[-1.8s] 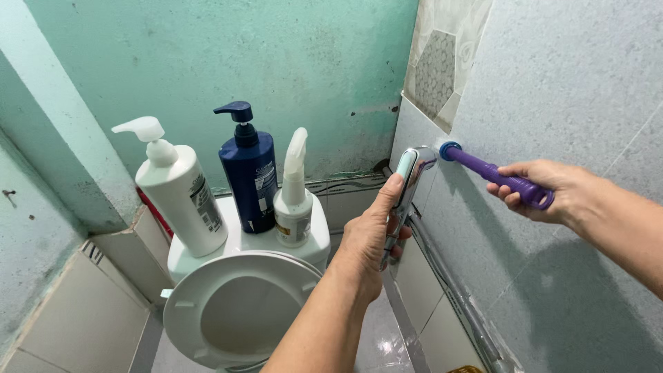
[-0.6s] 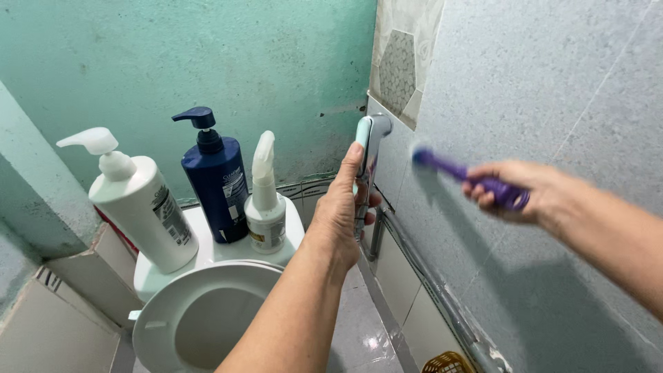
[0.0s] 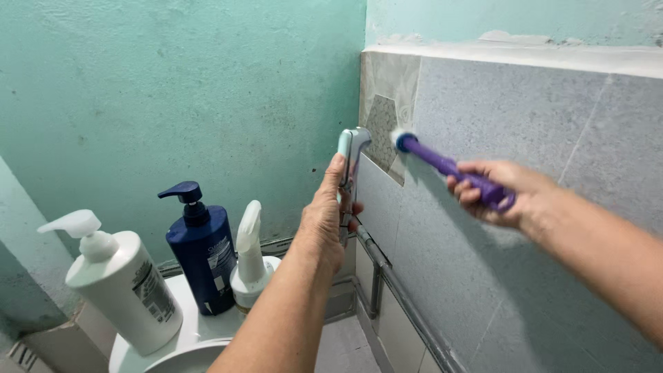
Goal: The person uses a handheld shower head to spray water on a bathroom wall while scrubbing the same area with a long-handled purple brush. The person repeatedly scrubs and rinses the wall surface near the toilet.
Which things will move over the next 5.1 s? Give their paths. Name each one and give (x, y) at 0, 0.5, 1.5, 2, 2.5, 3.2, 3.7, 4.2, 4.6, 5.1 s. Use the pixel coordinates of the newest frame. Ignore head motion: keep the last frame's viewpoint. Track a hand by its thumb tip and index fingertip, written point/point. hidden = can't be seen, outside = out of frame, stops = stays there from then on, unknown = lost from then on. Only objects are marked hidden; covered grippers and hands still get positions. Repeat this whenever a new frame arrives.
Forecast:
purple long-handled brush: (450, 168) (432, 171) (440, 281) (488, 298) (543, 356) outside outside outside outside outside
chrome handheld sprayer: (348, 178) (348, 191) (345, 235) (381, 280) (399, 326) (403, 335) (404, 334) (438, 345) outside outside
left hand: (340, 158)/(358, 193) (337, 170)/(353, 206) (337, 215)/(347, 253) (369, 255)/(384, 297) (385, 306)/(404, 350) (386, 311)/(402, 361) (390, 311)/(405, 364) (425, 330)/outside outside outside
right hand: (460, 172)/(450, 189) (440, 170)/(428, 185) (443, 273)/(443, 288) (497, 298)/(495, 316) (572, 368)/outside outside outside outside outside outside

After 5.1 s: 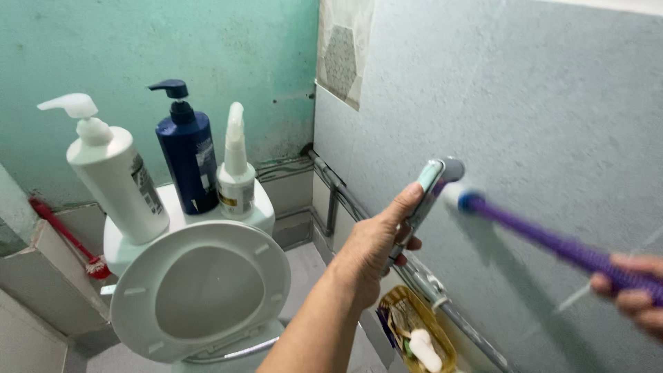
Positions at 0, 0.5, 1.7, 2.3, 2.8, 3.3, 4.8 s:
purple long-handled brush: (564, 249) (579, 237) (579, 316) (618, 270) (653, 236) outside outside
chrome handheld sprayer: (422, 209) (439, 245) (485, 303) (505, 313) (499, 306) (497, 298) (520, 311)
left hand: (415, 192)/(422, 236) (437, 234)/(434, 272) (489, 303)/(465, 315) (506, 317)/(473, 332) (499, 300)/(474, 324) (501, 296)/(473, 318) (523, 300)/(493, 336)
right hand: (614, 261)/(595, 282) (626, 250)/(607, 274) (632, 336)/(621, 356) outside/(661, 291) outside outside outside

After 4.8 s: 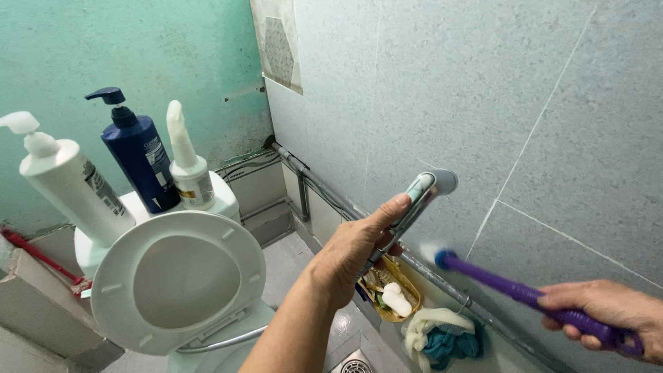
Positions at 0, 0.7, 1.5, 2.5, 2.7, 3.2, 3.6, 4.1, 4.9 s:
purple long-handled brush: (521, 293) (508, 178) (513, 240) (513, 203) (501, 187) (484, 180) (480, 132) (486, 159) (484, 178)
chrome handheld sprayer: (407, 216) (351, 187) (351, 193) (346, 189) (350, 193) (343, 194) (334, 196) (300, 174) (290, 169)
left hand: (398, 201)/(399, 245) (340, 171)/(355, 213) (337, 177)/(354, 215) (332, 174)/(350, 212) (336, 178)/(354, 215) (332, 175)/(350, 213) (319, 174)/(335, 215) (284, 154)/(307, 195) (270, 147)/(287, 195)
right hand: (544, 298)/(543, 294) (552, 205)/(548, 194) (530, 246)/(533, 243) (538, 211)/(539, 228) (527, 202)/(523, 212) (500, 191)/(495, 201) (509, 160)/(503, 163) (510, 182)/(511, 202) (516, 199)/(509, 204)

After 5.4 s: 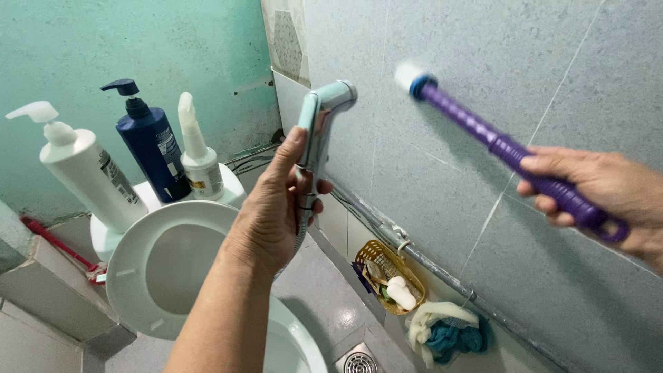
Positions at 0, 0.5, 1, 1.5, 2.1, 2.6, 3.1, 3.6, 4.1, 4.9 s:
purple long-handled brush: (500, 145) (506, 135) (512, 149) (509, 182) (510, 209) (526, 154) (518, 114) (514, 143) (639, 231) (580, 181)
chrome handheld sprayer: (311, 156) (333, 160) (359, 174) (342, 180) (302, 167) (305, 162) (309, 151) (314, 161) (352, 184) (352, 179)
left hand: (295, 137)/(317, 175) (322, 139)/(337, 179) (346, 160)/(359, 190) (328, 155)/(343, 202) (281, 140)/(318, 187) (284, 133)/(327, 175) (288, 129)/(322, 174) (293, 140)/(326, 179) (338, 160)/(357, 212) (339, 152)/(361, 206)
right hand: (535, 168)/(528, 174) (540, 165)/(536, 166) (551, 184)/(543, 172) (545, 221)/(546, 206) (563, 259)/(577, 237) (585, 209)/(587, 188) (560, 157)/(566, 139) (560, 188)/(567, 167) outside/(662, 186) (647, 224)/(644, 200)

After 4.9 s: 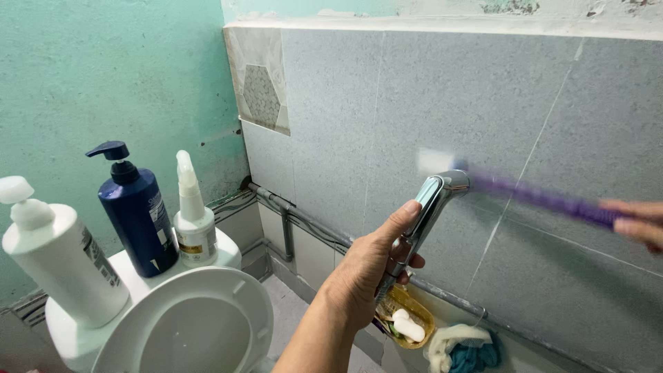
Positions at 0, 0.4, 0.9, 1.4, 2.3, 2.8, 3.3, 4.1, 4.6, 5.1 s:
purple long-handled brush: (545, 200) (526, 173) (523, 216) (500, 218) (414, 146) (400, 141) (405, 186) (373, 175) (374, 178) (375, 163)
chrome handheld sprayer: (414, 228) (399, 219) (359, 198) (374, 205) (363, 197) (332, 196) (321, 198) (335, 189) (320, 176) (314, 173)
left hand: (409, 204)/(419, 252) (389, 200)/(406, 240) (347, 178)/(367, 212) (363, 188)/(382, 228) (352, 182)/(373, 219) (322, 178)/(347, 207) (298, 178)/(329, 198) (326, 171)/(340, 198) (314, 160)/(325, 187) (309, 155)/(314, 178)
right hand: (604, 229)/(595, 210) (596, 211)/(588, 193) (574, 235)/(564, 216) (546, 234)/(541, 224) (446, 165)/(434, 153) (435, 164)/(428, 154) (425, 190)/(417, 181) (383, 175)/(386, 183) (382, 174)/(374, 188) (388, 160)/(377, 173)

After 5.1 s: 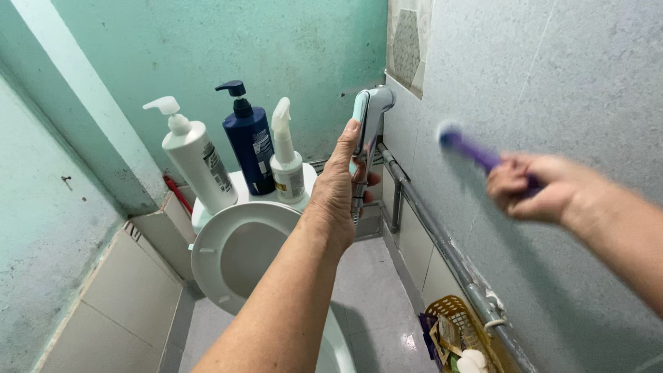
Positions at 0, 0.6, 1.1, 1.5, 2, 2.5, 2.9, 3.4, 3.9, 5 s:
purple long-handled brush: (487, 160) (492, 131) (494, 159) (496, 139) (489, 154) (484, 188) (490, 178) (494, 223) (497, 229) (514, 211)
chrome handheld sprayer: (365, 149) (367, 159) (384, 161) (385, 163) (382, 162) (391, 164) (388, 165) stops
left hand: (351, 127)/(374, 156) (354, 138)/(377, 177) (373, 136)/(389, 182) (373, 139)/(393, 176) (367, 139)/(388, 182) (380, 140)/(397, 184) (379, 142)/(395, 185) (380, 147)/(399, 187) (379, 146)/(395, 190) (377, 150)/(392, 193)
right hand: (506, 161)/(486, 173) (522, 152)/(500, 171) (516, 177)/(508, 186) (523, 163)/(517, 172) (512, 170)/(504, 179) (501, 193)/(502, 201) (518, 197)/(509, 206) (521, 226)/(521, 235) (534, 241)/(519, 249) (503, 269)/(504, 272)

